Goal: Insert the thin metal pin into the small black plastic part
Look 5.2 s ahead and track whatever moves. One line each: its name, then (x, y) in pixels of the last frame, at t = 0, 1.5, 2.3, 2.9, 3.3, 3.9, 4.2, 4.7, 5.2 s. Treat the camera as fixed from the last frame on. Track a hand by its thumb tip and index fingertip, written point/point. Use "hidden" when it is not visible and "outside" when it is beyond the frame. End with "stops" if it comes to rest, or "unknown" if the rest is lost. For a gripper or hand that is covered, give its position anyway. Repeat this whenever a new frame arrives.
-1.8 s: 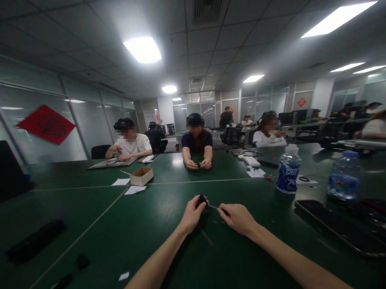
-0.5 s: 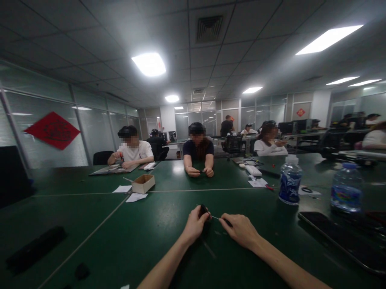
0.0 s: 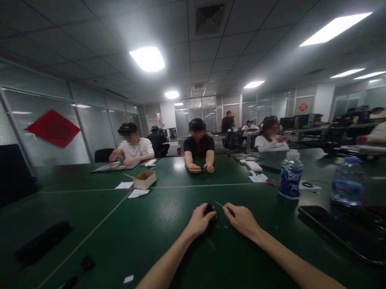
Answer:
thin metal pin tool with black handle: (224, 207) (222, 215) (225, 207) (222, 215) (221, 214) (225, 205) (222, 209) (221, 214) (221, 212)
left hand: (216, 212)/(216, 210) (210, 206)/(211, 205) (218, 213)/(217, 213) (210, 204)/(210, 202) (210, 204)/(210, 204) (216, 210)/(214, 210) (211, 204)/(211, 204) stops
right hand: (225, 206)/(224, 212) (222, 215)/(225, 221) (225, 207)/(225, 212) (222, 214)/(224, 219) (222, 214)/(225, 219) (224, 207)/(225, 213) (223, 210)/(224, 215) (221, 214)/(225, 220) (221, 214)/(224, 218)

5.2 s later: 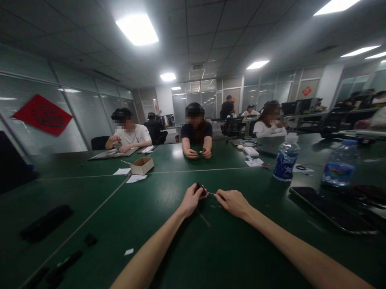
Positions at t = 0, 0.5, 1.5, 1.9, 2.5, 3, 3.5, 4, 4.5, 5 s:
thin metal pin tool with black handle: (215, 194) (220, 187) (215, 194) (215, 194) (215, 194) (215, 195) (216, 199) (216, 194) (214, 194) (217, 191)
right hand: (216, 195)/(218, 199) (220, 188)/(220, 192) (216, 194)/(217, 198) (216, 195)/(217, 199) (216, 196)/(218, 200) (216, 197)/(219, 200) (217, 199)/(219, 202) (217, 197)/(217, 200) stops

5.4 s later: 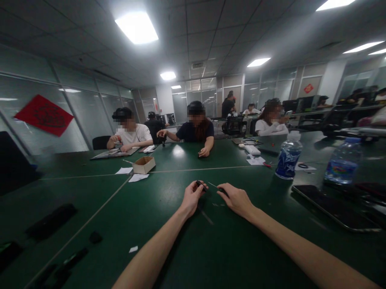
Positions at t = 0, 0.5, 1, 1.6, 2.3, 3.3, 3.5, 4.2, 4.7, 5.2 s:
thin metal pin tool with black handle: (217, 188) (215, 192) (215, 195) (215, 197) (215, 197) (215, 193) (215, 188) (218, 194) (219, 197) (234, 180)
small black plastic part: (201, 185) (201, 187) (201, 189) (202, 191) (202, 191) (202, 189) (210, 194) (204, 191) (204, 191) (208, 194)
left hand: (204, 184)/(203, 182) (203, 186)/(204, 183) (203, 188)/(204, 186) (204, 188)/(205, 188) (206, 187)/(206, 190) (207, 185)/(207, 190) (215, 191)/(214, 194) (206, 186)/(207, 189) (207, 187)/(208, 189) (211, 188)/(210, 192)
right hand: (219, 192)/(217, 189) (217, 198)/(216, 196) (217, 198)/(217, 200) (216, 198)/(217, 201) (216, 198)/(218, 202) (216, 194)/(217, 196) (216, 189)/(217, 191) (217, 193)/(217, 198) (219, 197)/(219, 202) (232, 180)/(230, 186)

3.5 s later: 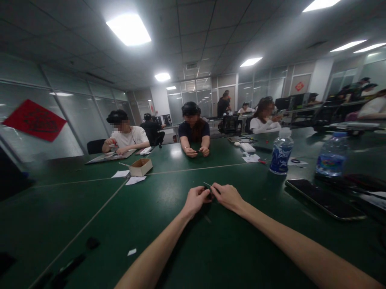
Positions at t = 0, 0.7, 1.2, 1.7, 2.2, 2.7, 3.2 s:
thin metal pin tool with black handle: (211, 187) (214, 192) (215, 196) (229, 178) (256, 169) stops
small black plastic part: (207, 193) (201, 190) (201, 190) (204, 193) (198, 197) hidden hidden
left hand: (211, 190)/(211, 193) (202, 186)/(203, 188) (203, 186)/(204, 188) (207, 187)/(207, 192) (202, 188)/(201, 190) (237, 181)/(234, 177) (235, 181)/(235, 180)
right hand: (213, 188)/(213, 190) (213, 192)/(213, 197) (215, 196)/(216, 200) (227, 178)/(226, 185) (254, 167)/(252, 174) (255, 167)/(251, 173) (253, 167)/(248, 173)

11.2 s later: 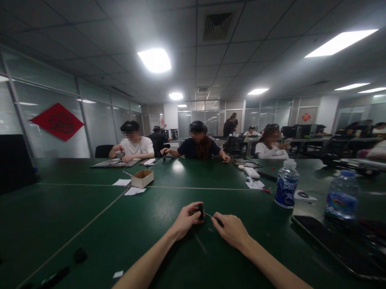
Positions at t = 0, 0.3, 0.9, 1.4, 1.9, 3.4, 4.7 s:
left hand: (204, 212)/(203, 204) (207, 218)/(206, 211) (200, 211)/(199, 205) (198, 209)/(199, 203) (201, 210)/(201, 204) (205, 214)/(205, 212) (204, 213)/(204, 212)

